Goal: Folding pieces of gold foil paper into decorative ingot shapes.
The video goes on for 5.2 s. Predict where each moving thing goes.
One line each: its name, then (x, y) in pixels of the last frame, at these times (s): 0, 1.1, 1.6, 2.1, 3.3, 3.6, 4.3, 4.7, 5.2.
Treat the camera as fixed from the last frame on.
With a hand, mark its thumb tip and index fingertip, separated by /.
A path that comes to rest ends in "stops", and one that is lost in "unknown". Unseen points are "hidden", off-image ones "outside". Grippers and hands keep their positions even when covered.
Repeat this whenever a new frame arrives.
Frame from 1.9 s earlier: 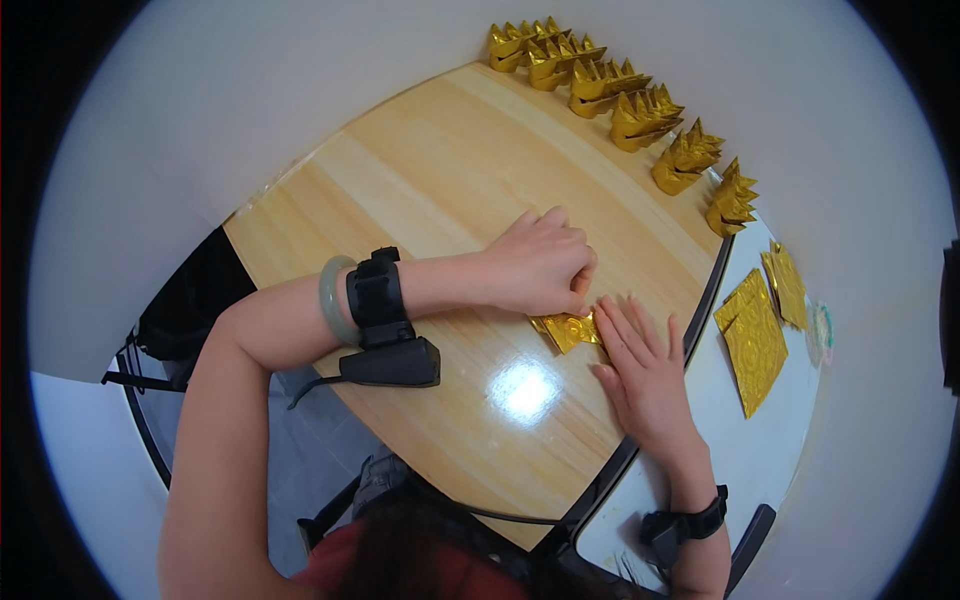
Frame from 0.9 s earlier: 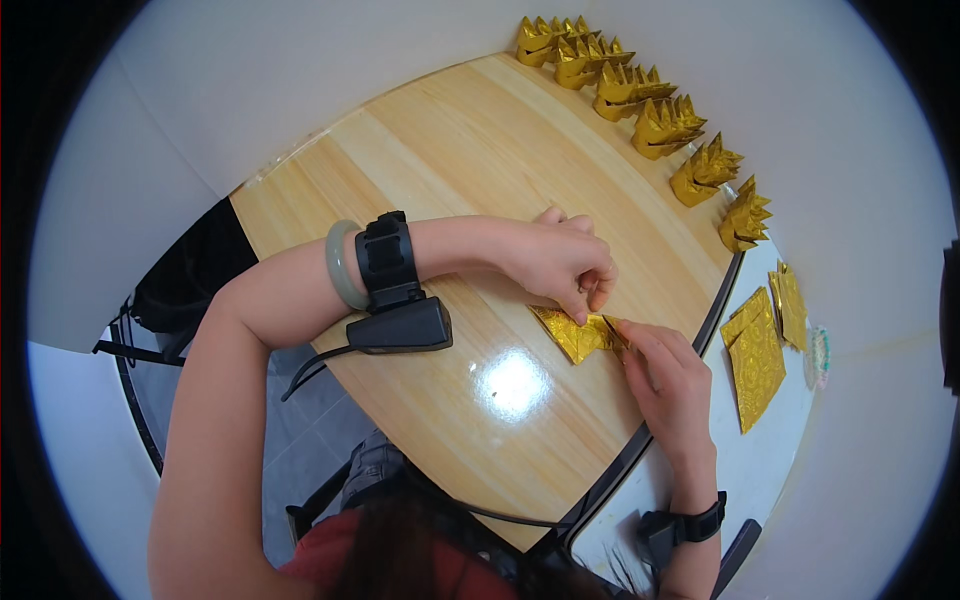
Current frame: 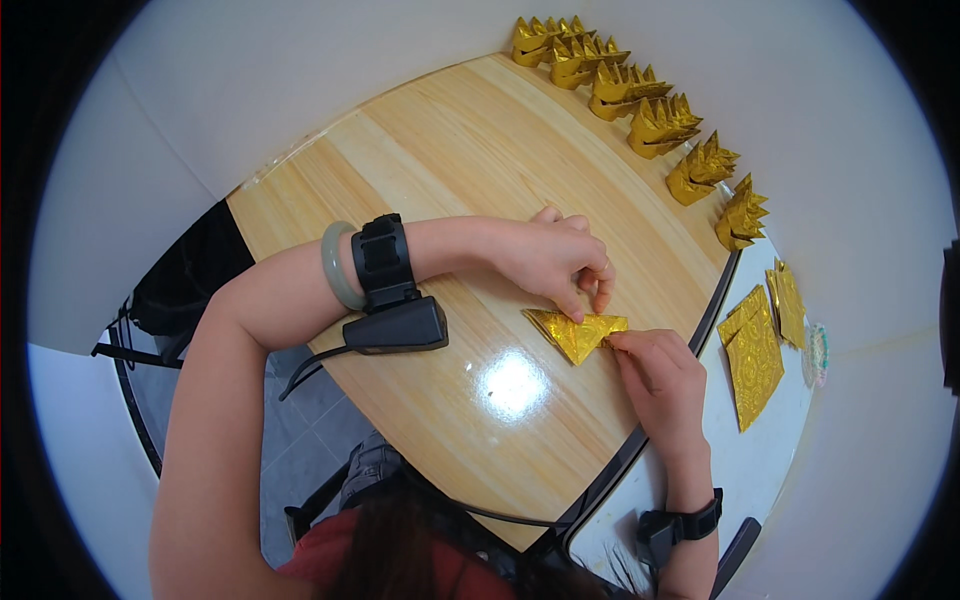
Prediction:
gold foil paper ingot: (578, 334) (578, 335) (578, 335) (567, 347) (625, 329) (603, 339) (614, 349) (590, 344) (589, 346)
left hand: (575, 324)/(589, 314) (585, 328)/(587, 319) (584, 326)/(584, 319) (591, 333)/(624, 319) (597, 298)/(603, 307) (583, 322)/(593, 324) (578, 339)/(591, 337) (588, 334)/(601, 319) (587, 328)/(589, 321)
right hand: (622, 360)/(620, 340) (654, 380)/(632, 356) (674, 390)/(647, 371) (606, 365)/(624, 334) (657, 355)/(651, 323) (628, 367)/(613, 338) (651, 368)/(656, 334) (613, 359)/(623, 337) (619, 363)/(621, 343)

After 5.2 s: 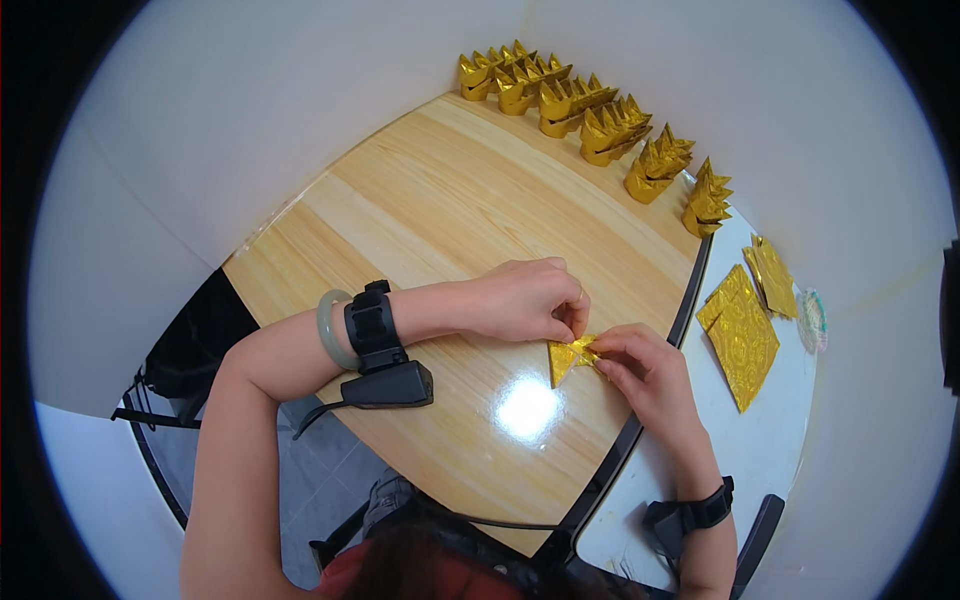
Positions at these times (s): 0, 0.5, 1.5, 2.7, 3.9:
gold foil paper ingot: (570, 357) (576, 356) (570, 354) (601, 321) (613, 313)
left hand: (565, 340)/(567, 333) (556, 345)/(564, 334) (554, 344)/(577, 337) (595, 315)/(600, 303) (598, 291)/(604, 284)
right hand: (602, 368)/(601, 348) (611, 384)/(614, 353) (602, 373)/(598, 359) (617, 332)/(599, 343) (663, 309)/(620, 301)

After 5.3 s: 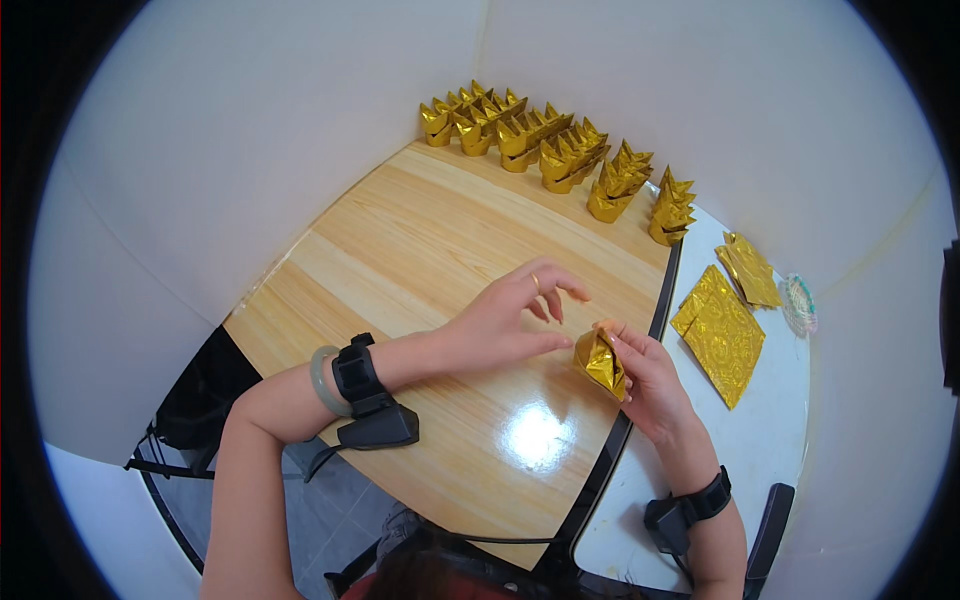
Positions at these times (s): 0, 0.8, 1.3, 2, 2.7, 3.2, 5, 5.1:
gold foil paper ingot: (602, 363) (572, 376) (567, 375) (609, 300) (613, 185) stops
left hand: (567, 338)/(577, 310) (542, 378)/(549, 366) (540, 378)/(553, 365) (540, 308)/(546, 298) (541, 351)/(545, 338) (542, 352)/(546, 338) (539, 346)/(543, 330) (537, 344)/(543, 326)
right hand: (615, 323)/(598, 326) (597, 394)/(599, 372) (599, 397)/(597, 378) (647, 323)/(646, 311) (638, 189)/(634, 182) (637, 202)/(636, 193) (748, 359)/(749, 350) (768, 340)/(772, 323)

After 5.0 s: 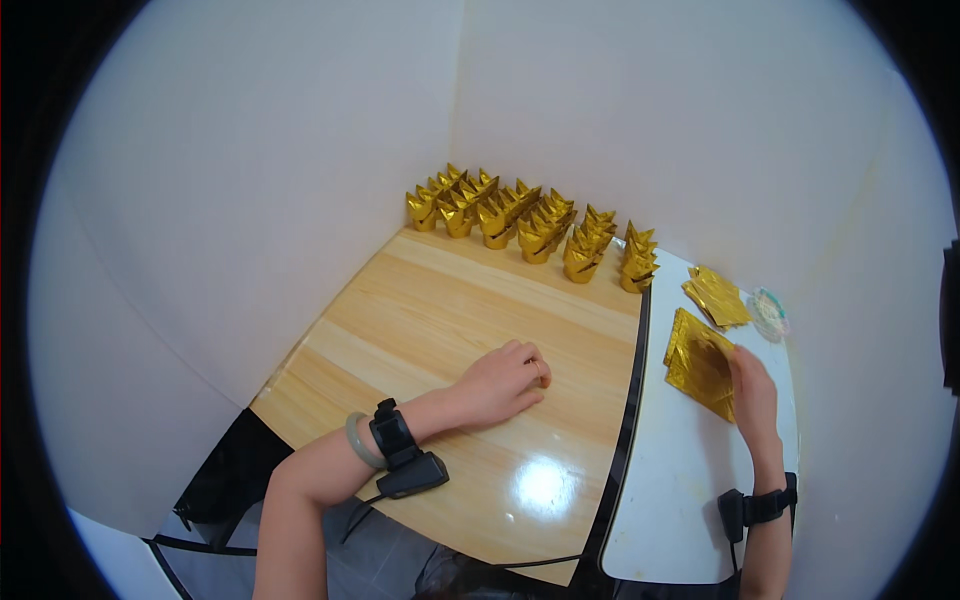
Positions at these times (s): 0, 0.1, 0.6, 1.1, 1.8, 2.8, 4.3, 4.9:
gold foil paper sheet: (703, 369) (704, 371) (597, 391) (585, 398) (585, 392) (578, 405) (579, 410) (572, 421)
left hand: (539, 400)/(540, 385) (536, 399)/(539, 382) (545, 366)/(540, 337) (532, 390)/(552, 358) (535, 388)/(527, 373) (545, 453)/(576, 400) (547, 424)/(568, 407) (547, 423)/(543, 410)
right hand: (724, 374)/(724, 366) (735, 353)/(736, 339) (640, 365)/(621, 368) (616, 383)/(640, 341) (615, 403)/(619, 358) (577, 444)/(600, 374) (595, 424)/(585, 404) (591, 424)/(589, 393)

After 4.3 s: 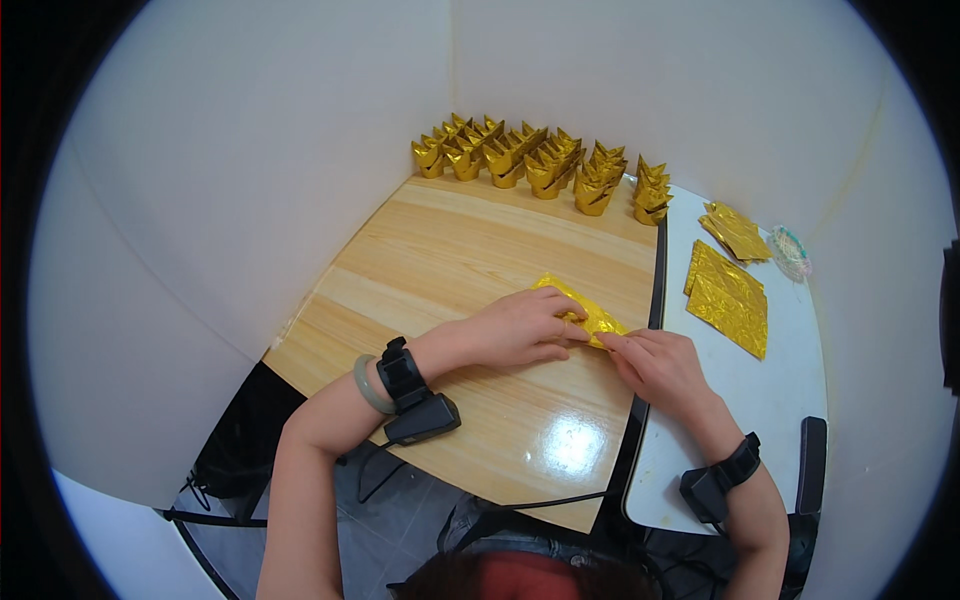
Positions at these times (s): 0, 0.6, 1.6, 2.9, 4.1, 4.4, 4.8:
gold foil paper sheet: (588, 315) (583, 330) (596, 321) (584, 353) (584, 353) (586, 341) (578, 337)
left hand: (565, 358)/(586, 340) (564, 357)/(560, 344) (553, 336)/(567, 324) (536, 346)/(579, 341) (549, 368)/(578, 357) (553, 353)/(579, 342) (549, 344)/(575, 333)
right hand: (615, 357)/(603, 336) (611, 358)/(608, 326) (569, 417)/(565, 355) (642, 373)/(611, 355) (641, 362)/(621, 337) (639, 358)/(623, 344) (624, 349)/(616, 337)

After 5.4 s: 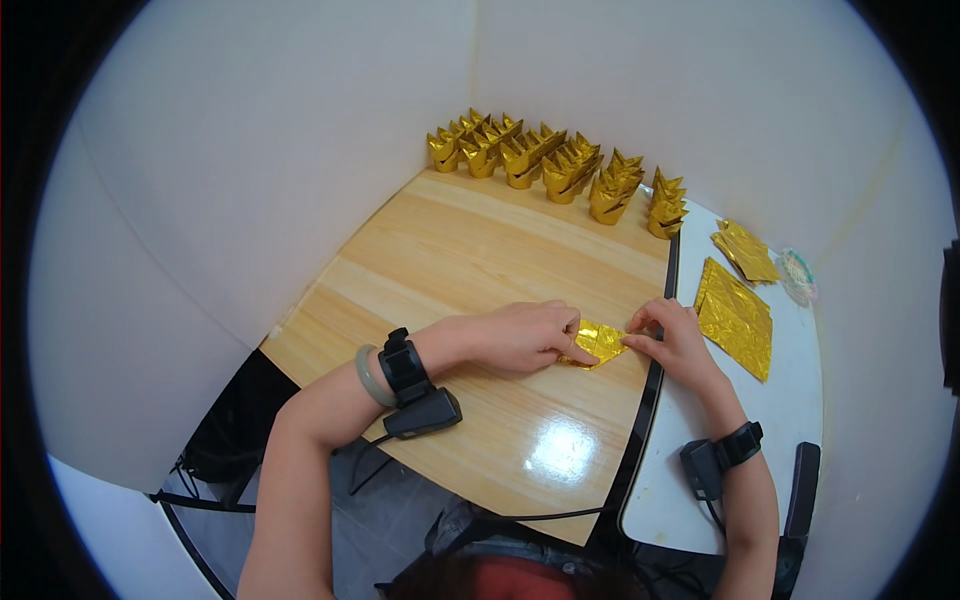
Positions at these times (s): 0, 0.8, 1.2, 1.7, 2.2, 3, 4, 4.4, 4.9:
gold foil paper sheet: (595, 343) (586, 343) (593, 323) (575, 334) (587, 333) (583, 350) (581, 333) (578, 332) (571, 334)
left hand: (553, 355)/(592, 369) (555, 356)/(563, 322) (555, 313)/(555, 303) (555, 341)/(583, 318) (549, 344)/(577, 312) (555, 371)/(575, 345) (561, 326)/(567, 320) (562, 314)/(563, 307) (559, 331)/(576, 324)
right hand: (630, 345)/(639, 328) (618, 352)/(636, 333) (635, 332)/(633, 322) (577, 390)/(592, 316) (620, 386)/(650, 312) (609, 371)/(611, 348) (610, 345)/(608, 330) (614, 346)/(604, 328) (602, 355)/(590, 338)

